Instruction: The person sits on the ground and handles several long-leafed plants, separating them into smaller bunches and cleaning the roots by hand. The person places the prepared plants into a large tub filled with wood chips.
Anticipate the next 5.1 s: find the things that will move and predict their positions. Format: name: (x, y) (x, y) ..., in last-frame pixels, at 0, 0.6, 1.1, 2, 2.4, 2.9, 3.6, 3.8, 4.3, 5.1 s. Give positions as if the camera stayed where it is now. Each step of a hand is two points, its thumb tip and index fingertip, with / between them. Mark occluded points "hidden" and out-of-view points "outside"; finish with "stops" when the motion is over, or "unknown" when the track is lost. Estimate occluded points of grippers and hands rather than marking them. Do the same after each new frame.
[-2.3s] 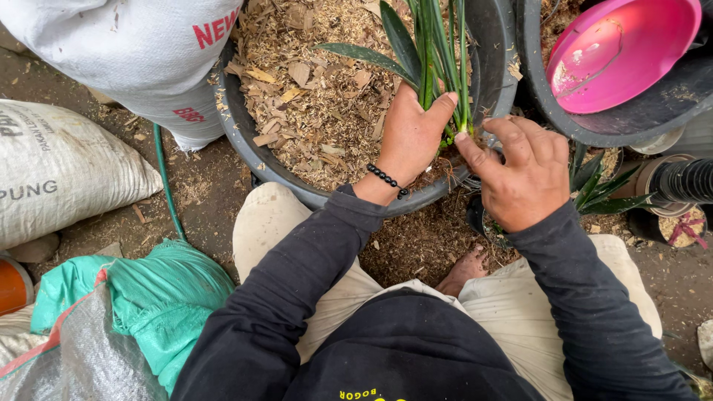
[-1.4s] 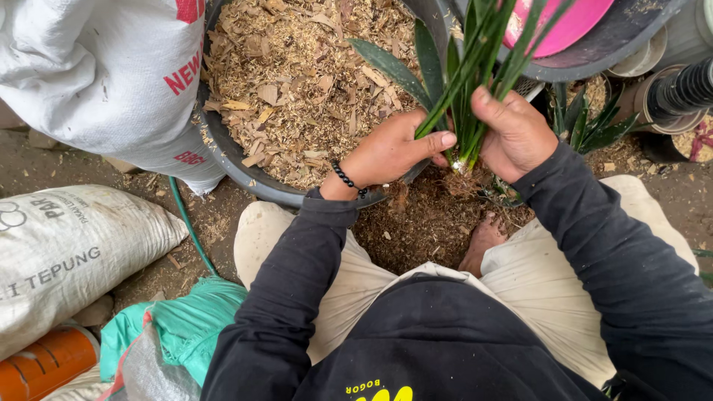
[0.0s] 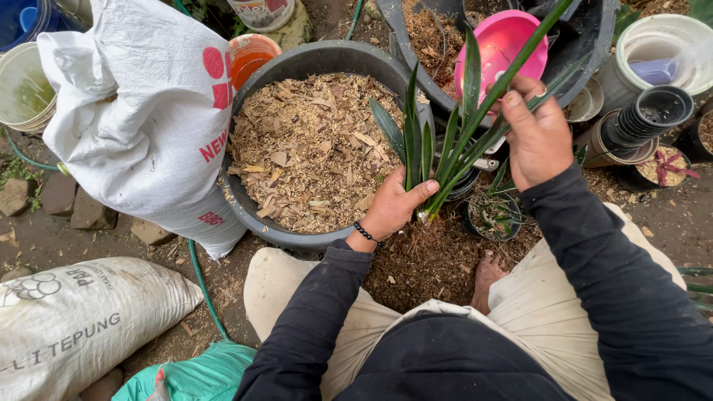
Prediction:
long-leafed plant with bright green stems: (448, 145) (442, 143) (440, 125) (431, 128) (415, 130) (428, 130) (467, 186) (480, 202) (482, 195) (458, 145)
left hand: (433, 183)/(435, 172) (434, 178)/(433, 174) (434, 176)/(417, 170) (428, 171)/(420, 165) (422, 169)/(412, 169) (427, 178)/(419, 166) (450, 210)/(446, 198) (453, 223)/(455, 208) (453, 220)/(458, 203) (422, 180)/(425, 170)
right hand: (510, 98)/(501, 84) (463, 142)/(471, 135) (432, 140)/(450, 136) (441, 173)/(418, 157) (422, 173)/(418, 159) (424, 171)/(437, 169) (460, 160)/(446, 154) (450, 198)/(441, 194) (470, 141)/(469, 144) (502, 123)/(493, 129)

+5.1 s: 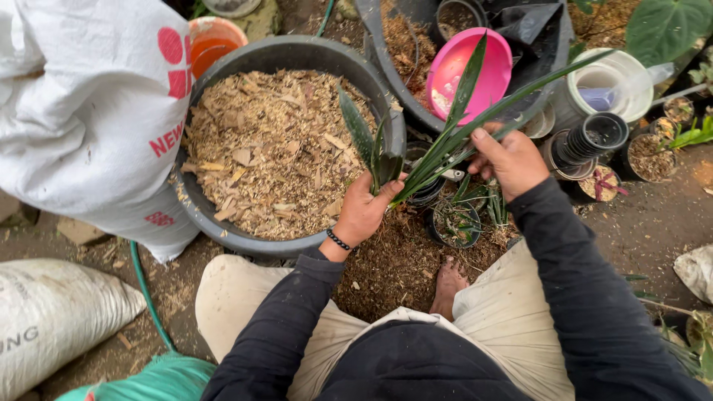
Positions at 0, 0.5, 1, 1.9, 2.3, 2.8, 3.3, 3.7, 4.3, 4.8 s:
long-leafed plant with bright green stems: (435, 150) (426, 151) (411, 156) (584, 185) (642, 195) (550, 167) (527, 179) stops
long-leafed plant with dark mottled leaves: (494, 200) (494, 200) (494, 200) (494, 200) (494, 200) (494, 200) (494, 200) (514, 168) (608, 143) (567, 142)
left hand: (399, 184)/(402, 174) (418, 208)/(400, 178) (418, 209)/(408, 173) (377, 191)/(370, 175) (361, 199)/(357, 181) (366, 194)/(363, 180) (369, 194)/(366, 181) (371, 193)/(370, 182) (383, 186)/(380, 180) (418, 215)/(416, 205)
right hand: (478, 131)/(468, 137) (459, 141)/(450, 138) (398, 221)/(398, 174) unknown

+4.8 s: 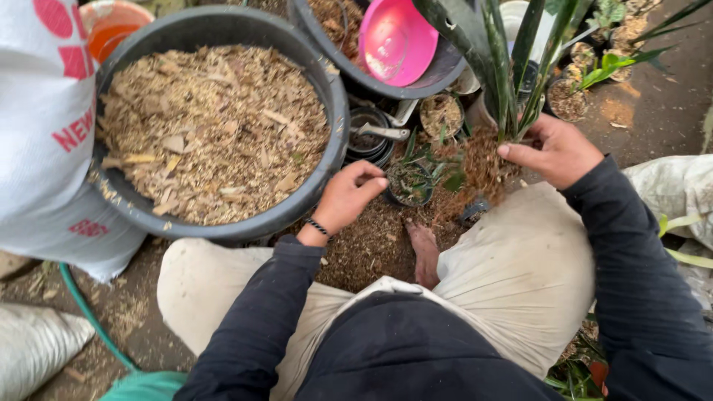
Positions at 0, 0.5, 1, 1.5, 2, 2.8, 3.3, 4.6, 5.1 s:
long-leafed plant with dark mottled leaves: (507, 72) (421, 120) (460, 100) (431, 107) (359, 143) (357, 144) (363, 132) (350, 138) (353, 136)
small green plant offshoot: hidden hidden (375, 210) (303, 244) (279, 244) stops
left hand: (385, 185)/(382, 176) (409, 225)/(411, 194) (382, 218)/(373, 208) (354, 224)/(356, 213) (378, 182)/(375, 184) (336, 151)/(341, 170) (374, 184)/(363, 184) (366, 200)/(353, 205) (383, 195)/(354, 181)
right hand: (503, 151)/(504, 140) (437, 191)/(428, 180) (454, 161)/(447, 152) (431, 169)/(427, 156) (382, 205)/(379, 181) (382, 203)/(386, 177) (387, 189)/(395, 174) (379, 198)/(382, 173) (376, 203)/(375, 173)

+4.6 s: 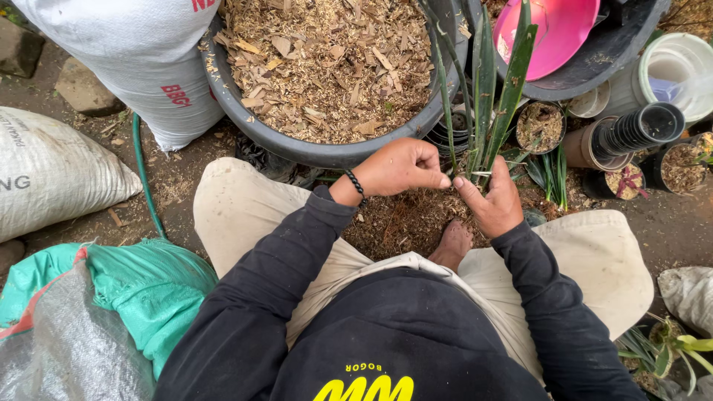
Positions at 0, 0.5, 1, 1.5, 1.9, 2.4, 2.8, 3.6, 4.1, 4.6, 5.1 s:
long-leafed plant with dark mottled leaves: (485, 106) (485, 106) (410, 80) (399, 42) (408, 38) (408, 33) (401, 39) (458, 43) (472, 50) (469, 53) (465, 55)
left hand: (449, 176)/(431, 175) (466, 180)/(442, 153) (446, 145)/(446, 140) (430, 105)/(420, 99) (420, 97)/(421, 98) (419, 97)/(422, 96) (414, 96)/(416, 95) (452, 119)/(451, 96) (457, 126)/(457, 101) (460, 131)/(459, 112) (458, 132)/(460, 116)
right hand: (458, 181)/(472, 158) (453, 184)/(466, 155) (500, 137)/(495, 132) (503, 73)/(494, 65) (514, 71)/(504, 66) (507, 77)/(499, 71) (511, 68)/(498, 65) (491, 122)/(482, 102) (483, 135)/(484, 111) (480, 126)/(485, 116) (482, 120)/(488, 102)

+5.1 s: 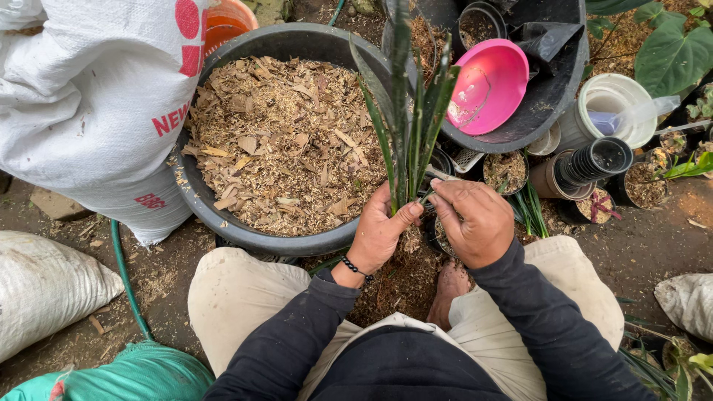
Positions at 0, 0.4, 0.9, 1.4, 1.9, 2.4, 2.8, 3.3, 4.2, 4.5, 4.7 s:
long-leafed plant with dark mottled leaves: (410, 139) (416, 139) (436, 150) (430, 145) (415, 148) (418, 148) (469, 182) (484, 183) (435, 151) (435, 152) (437, 159)
left hand: (419, 206)/(419, 188) (419, 209)/(425, 198) (427, 215)/(430, 189) (407, 200)/(413, 176) (400, 195)/(410, 172) (410, 201)/(417, 183) (438, 231)/(438, 200) (440, 236)/(443, 204) (417, 216)/(412, 199) (419, 218)/(411, 205) (423, 224)/(415, 211)
right hand: (435, 198)/(438, 183) (450, 191)/(440, 171) (441, 196)/(440, 178) (421, 202)/(427, 181) (454, 183)/(453, 180) (469, 213)/(464, 194) (496, 159)/(501, 142) (533, 145)/(521, 152) (457, 184)/(452, 173) (433, 189)/(437, 172) (428, 190)/(435, 179)

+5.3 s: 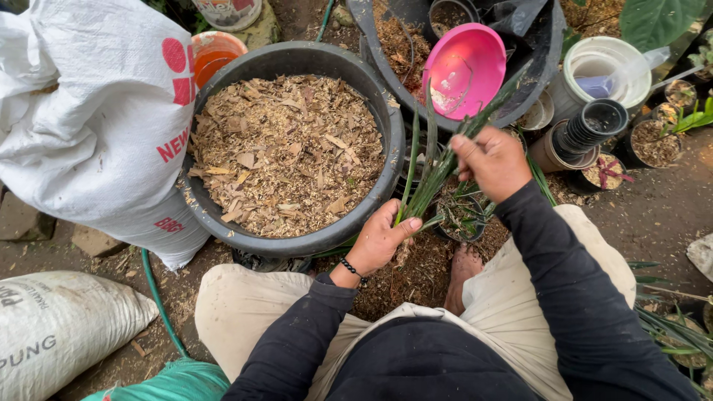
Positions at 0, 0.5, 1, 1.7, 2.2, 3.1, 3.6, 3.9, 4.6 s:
long-leafed plant with dark mottled leaves: (437, 167) (439, 177) (414, 153) (379, 135) (360, 139) (362, 160) (369, 165) (398, 154) (366, 167)
left hand: (419, 220)/(416, 218) (417, 225)/(419, 228) (397, 204)/(403, 201) (383, 188)/(389, 177) (383, 192)/(387, 181) (314, 155)/(328, 155) (318, 158)/(332, 160) (250, 159)/(273, 160) (380, 189)/(376, 196)
right hand: (456, 142)/(461, 156) (555, 90)/(548, 95) (422, 173)/(442, 152) (392, 211)/(394, 191) (403, 197)/(398, 184) (410, 216)/(410, 206) (417, 219)/(416, 210) (429, 209)/(427, 207) (411, 216)/(411, 208)

